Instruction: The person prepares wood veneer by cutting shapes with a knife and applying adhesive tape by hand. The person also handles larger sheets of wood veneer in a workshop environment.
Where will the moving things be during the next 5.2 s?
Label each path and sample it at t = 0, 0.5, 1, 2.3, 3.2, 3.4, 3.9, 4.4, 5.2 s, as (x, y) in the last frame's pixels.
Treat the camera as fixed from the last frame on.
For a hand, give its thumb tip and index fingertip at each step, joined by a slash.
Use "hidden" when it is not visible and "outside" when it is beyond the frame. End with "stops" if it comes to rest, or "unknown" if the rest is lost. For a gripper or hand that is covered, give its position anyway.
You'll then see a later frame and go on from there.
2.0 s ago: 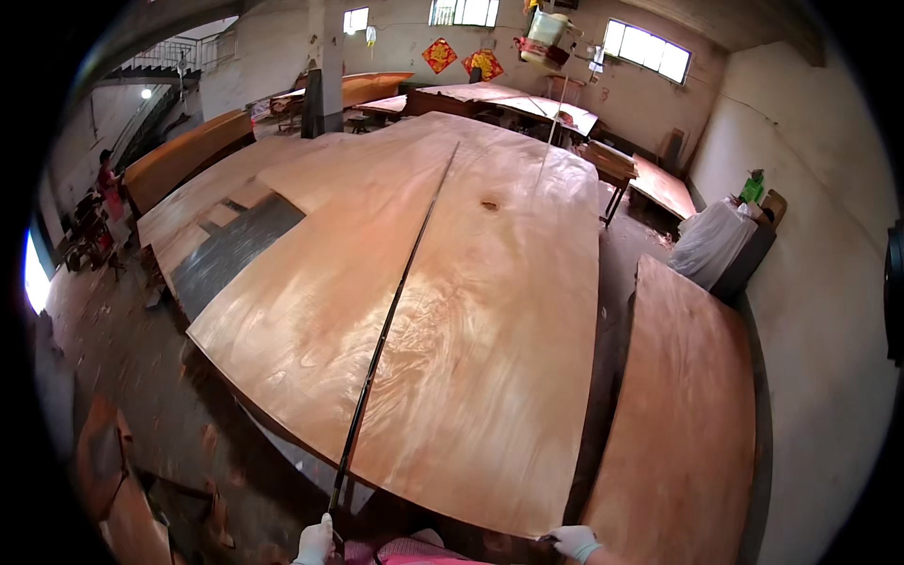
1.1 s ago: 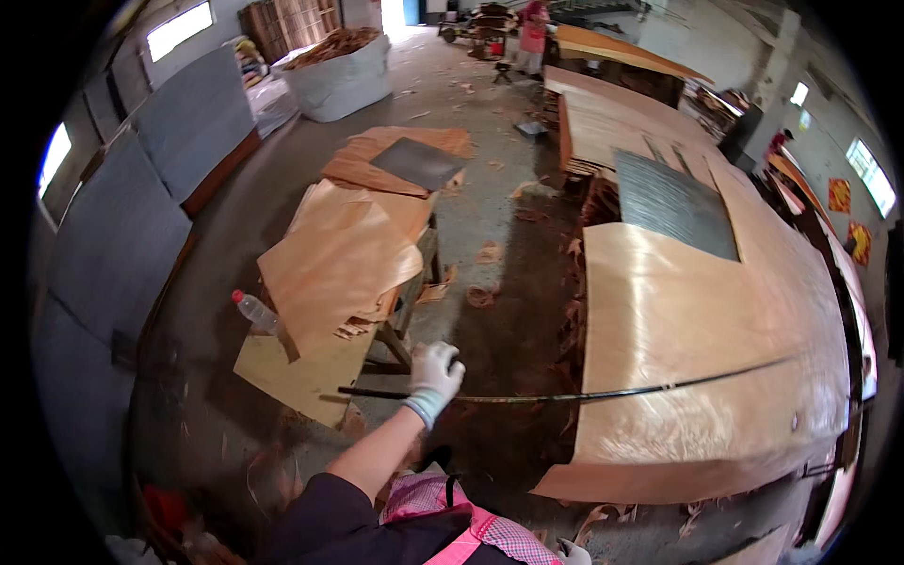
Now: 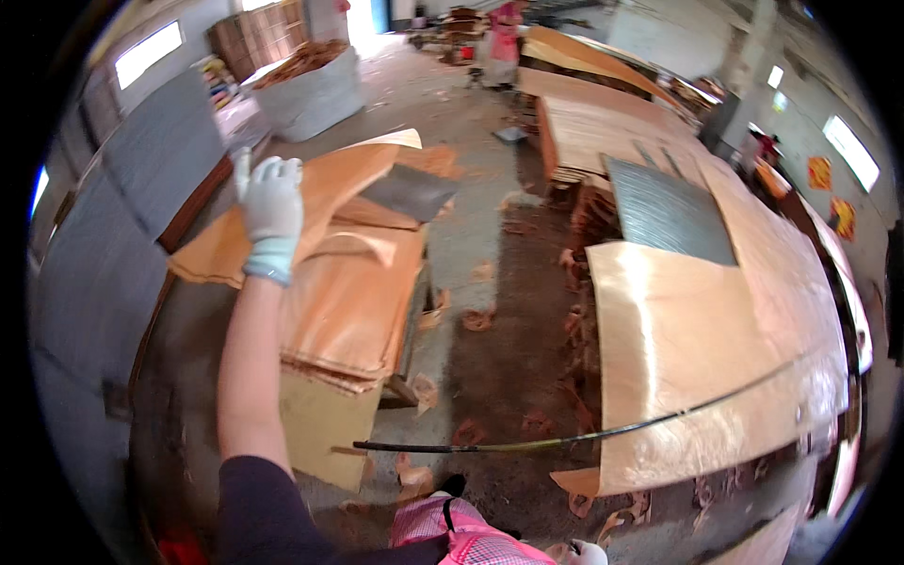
small dark knife: hidden (584, 564) outside (776, 496) (811, 396) (796, 412) (794, 418) (787, 426) (790, 407)
small veneer sheet with cutouts: (297, 205) (729, 425) (830, 475) (784, 395) (780, 404) (763, 412) (758, 404) stops
left hand: (290, 170)/(290, 165) (773, 368)/(790, 371) (847, 458)/(851, 459) (781, 440)/(790, 410) (793, 450)/(793, 435) (789, 430)/(785, 415) (784, 419)/(781, 409) stops
right hand: (570, 547)/(571, 538) outside/(583, 560) outside (775, 494)/(771, 502) (806, 404)/(807, 408) (793, 417)/(791, 420) (796, 422)/(791, 419) (790, 429)/(786, 415) (793, 403)/(788, 411)

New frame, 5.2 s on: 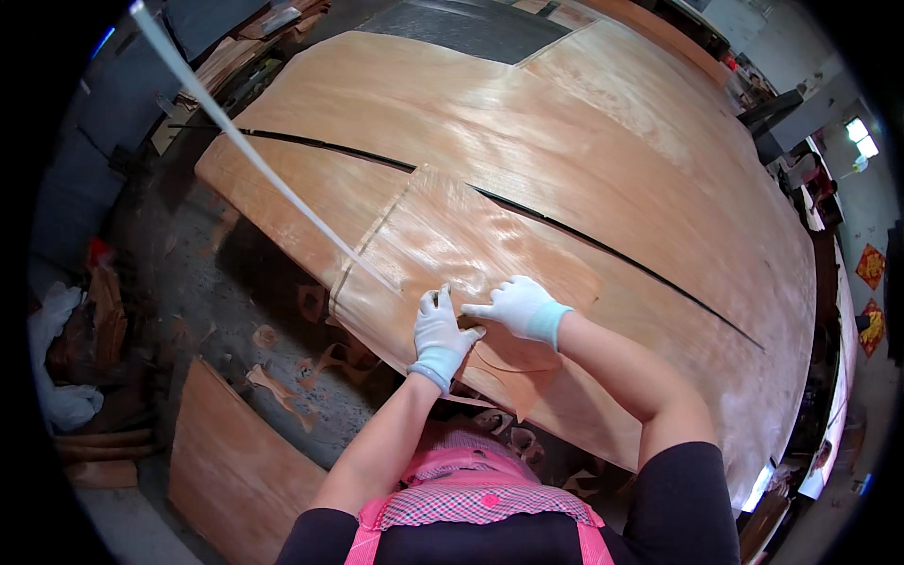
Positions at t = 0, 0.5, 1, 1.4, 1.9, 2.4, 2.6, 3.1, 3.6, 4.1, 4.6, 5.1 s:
small dark knife: (505, 327) (524, 309) (576, 384) (530, 360) (529, 358) (514, 352) (510, 352) (515, 346) (494, 180) (444, 383) (472, 397) (514, 345)
small veneer sheet with cutouts: (459, 280) (459, 280) (459, 280) (459, 280) (462, 287) (423, 260) (389, 230) (339, 158) (339, 170) stops
long white perforated tape strip: (247, 148) (247, 148) (247, 148) (247, 148) (247, 148) (247, 148) (247, 148) (247, 148) outside (454, 36) (217, 211) (217, 211)
short piece of white tape: hidden hidden hidden hidden hidden hidden hidden hidden hidden hidden (448, 384) (434, 342)
left hand: (481, 331)/(441, 286) (480, 332)/(501, 309) (474, 334)/(496, 307) (477, 333)/(497, 304) (364, 331)/(372, 335) (335, 265)/(341, 279) (272, 240)/(278, 239) (262, 234)/(254, 235) (319, 297)/(313, 282) (390, 353)/(394, 337) (438, 385)/(444, 391) (423, 356)/(430, 362)
right hand: (497, 311)/(465, 308) (556, 320)/(527, 301) (562, 397)/(586, 364) (518, 358)/(508, 333) (521, 357)/(513, 336) (519, 359)/(511, 341) (516, 356)/(509, 338) (517, 353)/(512, 337) (397, 199)/(416, 136) (422, 375)/(419, 367) (455, 399)/(453, 367) (494, 349)/(485, 327)

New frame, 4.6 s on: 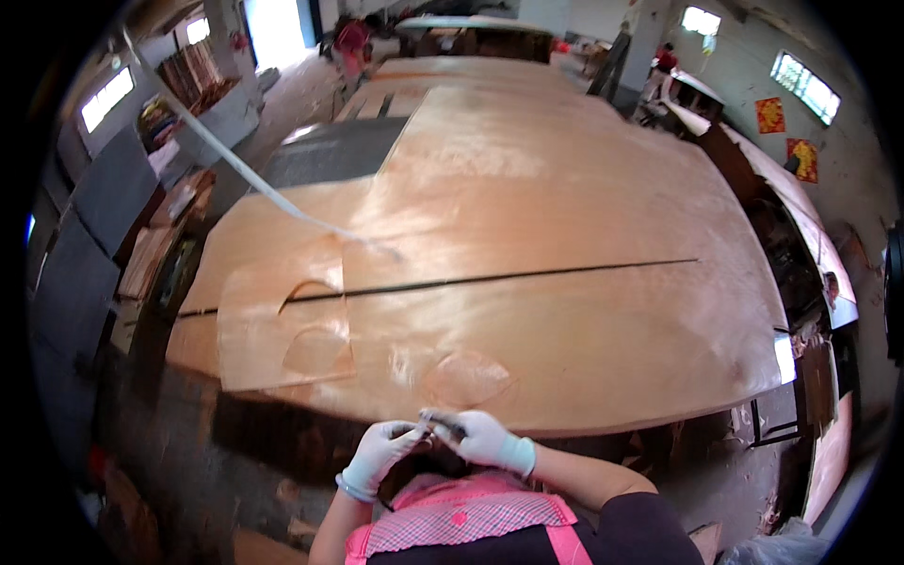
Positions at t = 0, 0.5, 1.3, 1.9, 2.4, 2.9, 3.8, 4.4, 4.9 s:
small dark knife: (446, 424) (473, 383) (469, 388) (485, 403) (532, 408) (553, 400) (509, 380) (500, 415) (496, 421)
short piece of white tape: (425, 422) (408, 406) (424, 392) (426, 380) stops
short piece of white tape: hidden hidden hidden (421, 393) (512, 379) stops
left hand: (421, 429)/(430, 434) (407, 422)/(415, 425) (425, 397)/(430, 405) (420, 405)/(423, 409) (510, 389)/(514, 395) (507, 412)/(508, 421) (466, 374)/(458, 389) (458, 403)/(461, 413) (433, 449)/(418, 468)
right hand: (435, 430)/(422, 409) (460, 394)/(444, 382) (451, 394)/(431, 378) (461, 417)/(439, 405) (540, 412)/(523, 386) (544, 411)/(509, 391) (495, 384)/(467, 365) (489, 422)/(467, 396) (485, 425)/(459, 399)

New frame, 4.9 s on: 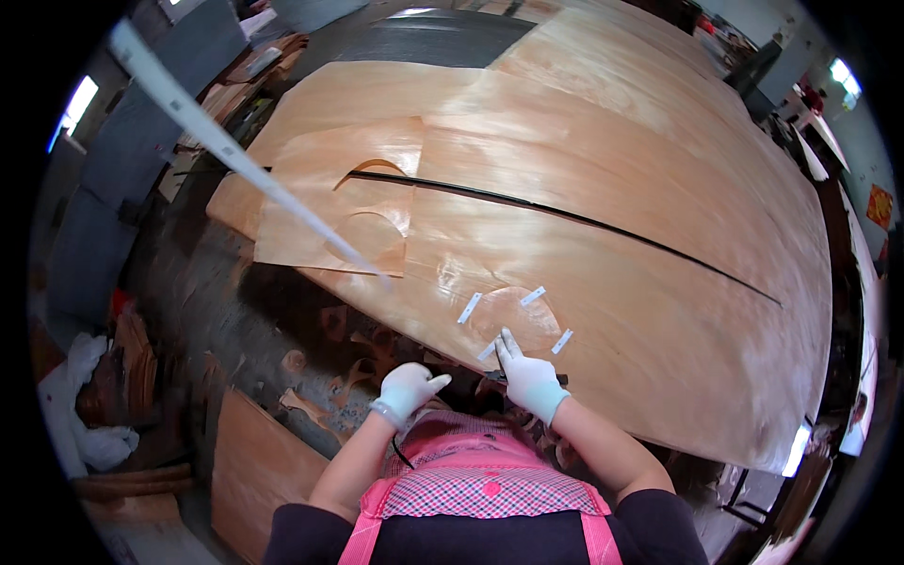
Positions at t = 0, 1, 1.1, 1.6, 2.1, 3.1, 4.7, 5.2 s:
long thin black rod: (477, 194) (477, 194) (477, 194) (327, 182) (302, 196) (359, 185) (501, 102) (290, 196)
small dark knife: (525, 377) (307, 255) (282, 252) (245, 164) (219, 200) (274, 128) (233, 227) (214, 198)
small veneer sheet with cutouts: (340, 198) (329, 200) (308, 203) (181, 239) (122, 220) (207, 124) hidden hidden
large veneer sheet with a knot: (523, 219) (523, 219) (523, 219) (523, 219) (523, 219) (523, 219) (327, 152) (271, 151)
short piece of white tape: (489, 349) (439, 336) hidden hidden hidden hidden hidden hidden
left hand: (448, 381)/(425, 394) (268, 346)/(278, 352) (259, 339)/(269, 339) (172, 242)/(176, 245) (125, 216)/(125, 215) (192, 113)/(197, 114) (240, 144)/(240, 150) (240, 146)/(240, 151)
right hand: (513, 377)/(497, 339) (290, 264)/(290, 250) (268, 263)/(272, 255) (240, 170)/(242, 164) (214, 189)/(225, 177) (270, 128)/(279, 125) (237, 237)/(238, 233) (216, 193)/(218, 193)

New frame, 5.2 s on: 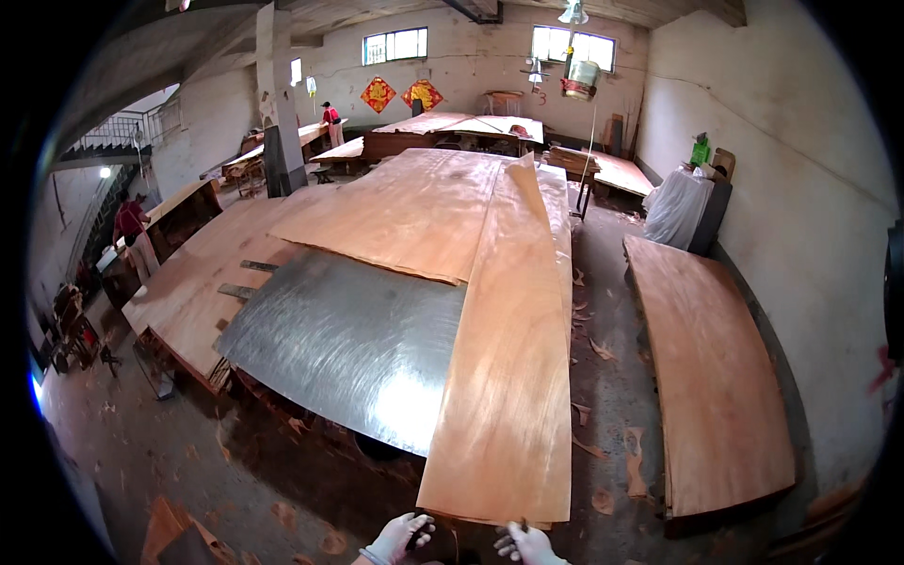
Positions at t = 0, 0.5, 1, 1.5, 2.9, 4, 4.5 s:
long thin black rod: (509, 379) outside (737, 564) (796, 521) hidden (789, 489) (789, 489)
large veneer sheet with a knot: (511, 318) (544, 322) (645, 362) (690, 377) (730, 380) (713, 420) (709, 431)
oval veneer patch: hidden hidden hidden (750, 287) hidden hidden (733, 361)
left hand: (424, 520)/(430, 523) (495, 560)/outside (570, 526)/(565, 533) (600, 510)/(614, 509) (686, 493)/(689, 491) (676, 513)/(671, 515) (676, 515)/(674, 517)
right hand: (513, 524)/(506, 536) (552, 504)/(549, 518) (754, 503)/(754, 502) (803, 475)/(803, 470) (811, 446)/(811, 450) (789, 465)/(786, 469) (788, 469)/(786, 477)

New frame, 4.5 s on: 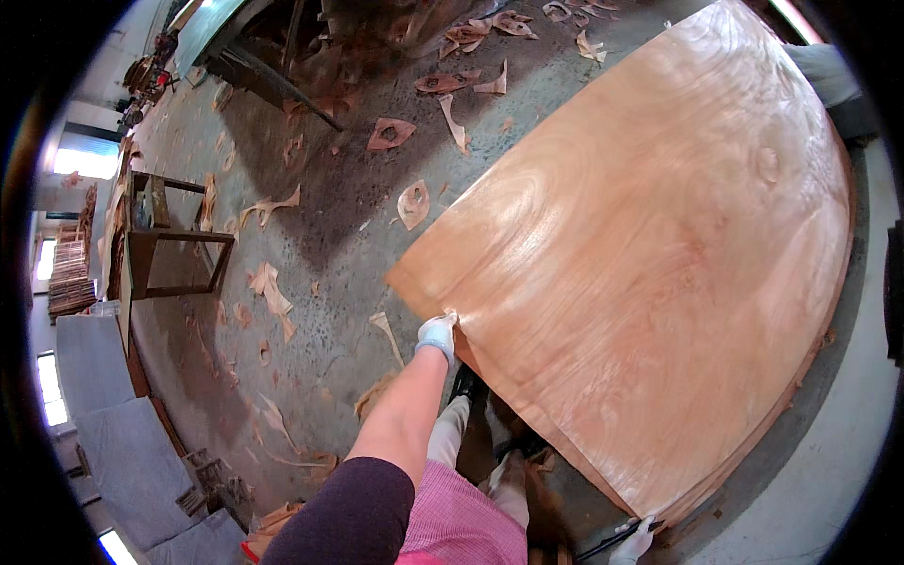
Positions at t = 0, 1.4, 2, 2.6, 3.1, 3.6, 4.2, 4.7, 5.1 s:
long thin black rod: (605, 544) hidden (612, 561) (811, 343) (782, 191) outside outside outside outside
large veneer sheet with a knot: (657, 268) (702, 247) (716, 286) (737, 185) stops
oval veneer patch: (766, 165) (786, 183) (784, 193) (845, 138) hidden hidden hidden hidden hidden
left hand: (456, 314)/(456, 316) (533, 407)/(552, 382) (522, 401)/(535, 369) (405, 447)/(405, 439) (283, 376)/(288, 374) (231, 319)/(239, 318) (190, 91)/(200, 91) (187, 76)/(187, 93) (214, 32)/(218, 40)
right hand: (652, 515)/(636, 519) (619, 522)/(622, 517) (609, 562)/outside (664, 521)/(648, 522) (624, 415)/(594, 432) (490, 229)/(473, 241) outside/(247, 9) outside outside

